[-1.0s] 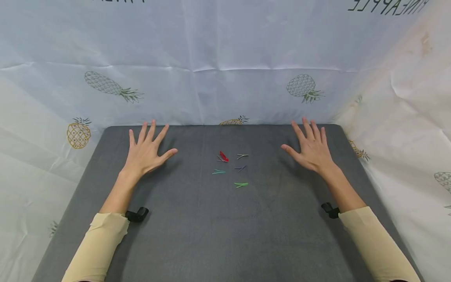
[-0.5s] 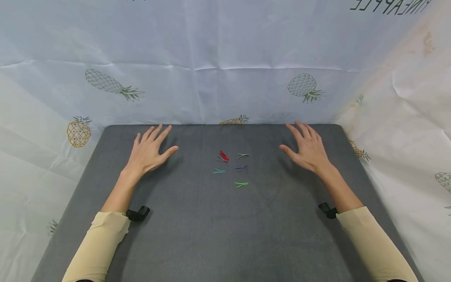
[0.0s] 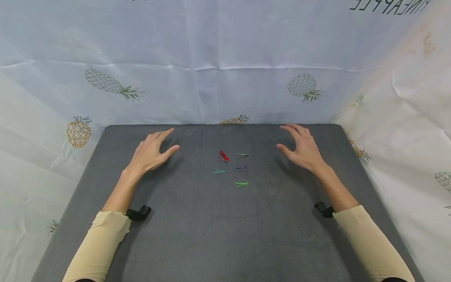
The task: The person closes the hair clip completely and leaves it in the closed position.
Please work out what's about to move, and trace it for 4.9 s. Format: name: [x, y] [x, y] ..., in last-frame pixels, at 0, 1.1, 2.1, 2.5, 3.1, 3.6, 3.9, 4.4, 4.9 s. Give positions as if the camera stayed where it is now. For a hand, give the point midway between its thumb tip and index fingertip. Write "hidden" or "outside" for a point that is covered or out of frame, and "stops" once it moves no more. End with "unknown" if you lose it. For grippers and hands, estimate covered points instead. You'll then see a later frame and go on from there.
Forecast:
left hand: [174, 138] [182, 141] [194, 146] [201, 147] [211, 149] [220, 151] [223, 152] [229, 154] [233, 155]
right hand: [281, 136] [264, 144] [253, 149] [251, 150] [250, 151] [247, 151] [246, 151] stops

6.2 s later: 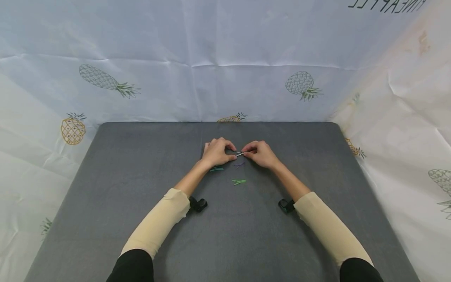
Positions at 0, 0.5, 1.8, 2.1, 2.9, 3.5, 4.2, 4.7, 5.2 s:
white snap hair clip: [240, 154] [240, 155] [239, 155] [239, 155] [239, 146] [240, 142] stops
left hand: [236, 155] [236, 155] [238, 157] [237, 156] [238, 147] [238, 144] stops
right hand: [243, 153] [243, 154] [242, 155] [242, 155] [242, 146] stops

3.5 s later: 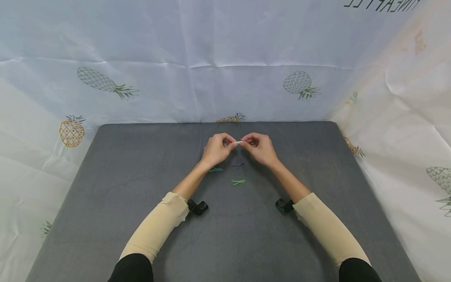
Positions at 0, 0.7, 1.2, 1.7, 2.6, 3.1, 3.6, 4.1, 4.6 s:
left hand: [236, 144] [236, 145] [235, 145] [234, 144] [234, 147] [234, 150] stops
right hand: [241, 143] [241, 144] [241, 144] [240, 143] [241, 146] [242, 149] stops

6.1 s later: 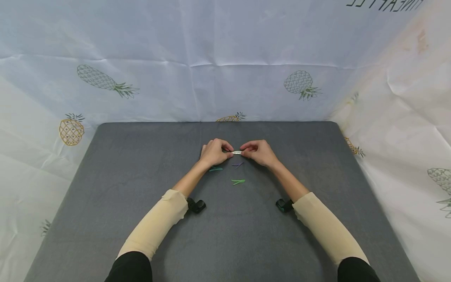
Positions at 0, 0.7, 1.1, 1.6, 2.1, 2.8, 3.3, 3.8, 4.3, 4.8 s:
left hand: [233, 153] [233, 153] [232, 155] [232, 163] [233, 166] [232, 167] [233, 167] [233, 167] [236, 167] [234, 164]
right hand: [241, 151] [242, 152] [243, 155] [243, 160] [243, 163] [243, 164] [243, 164] [243, 163] stops

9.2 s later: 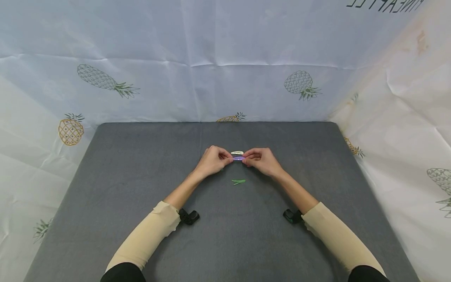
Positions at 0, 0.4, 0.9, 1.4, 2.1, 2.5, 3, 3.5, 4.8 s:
left hand: [232, 161] [232, 162] [231, 163] [231, 163] [231, 163] [231, 163] [231, 164] [231, 163] [216, 151]
right hand: [243, 160] [243, 161] [242, 162] [242, 162] [241, 163] [241, 163] [241, 163] [241, 162] [227, 156]

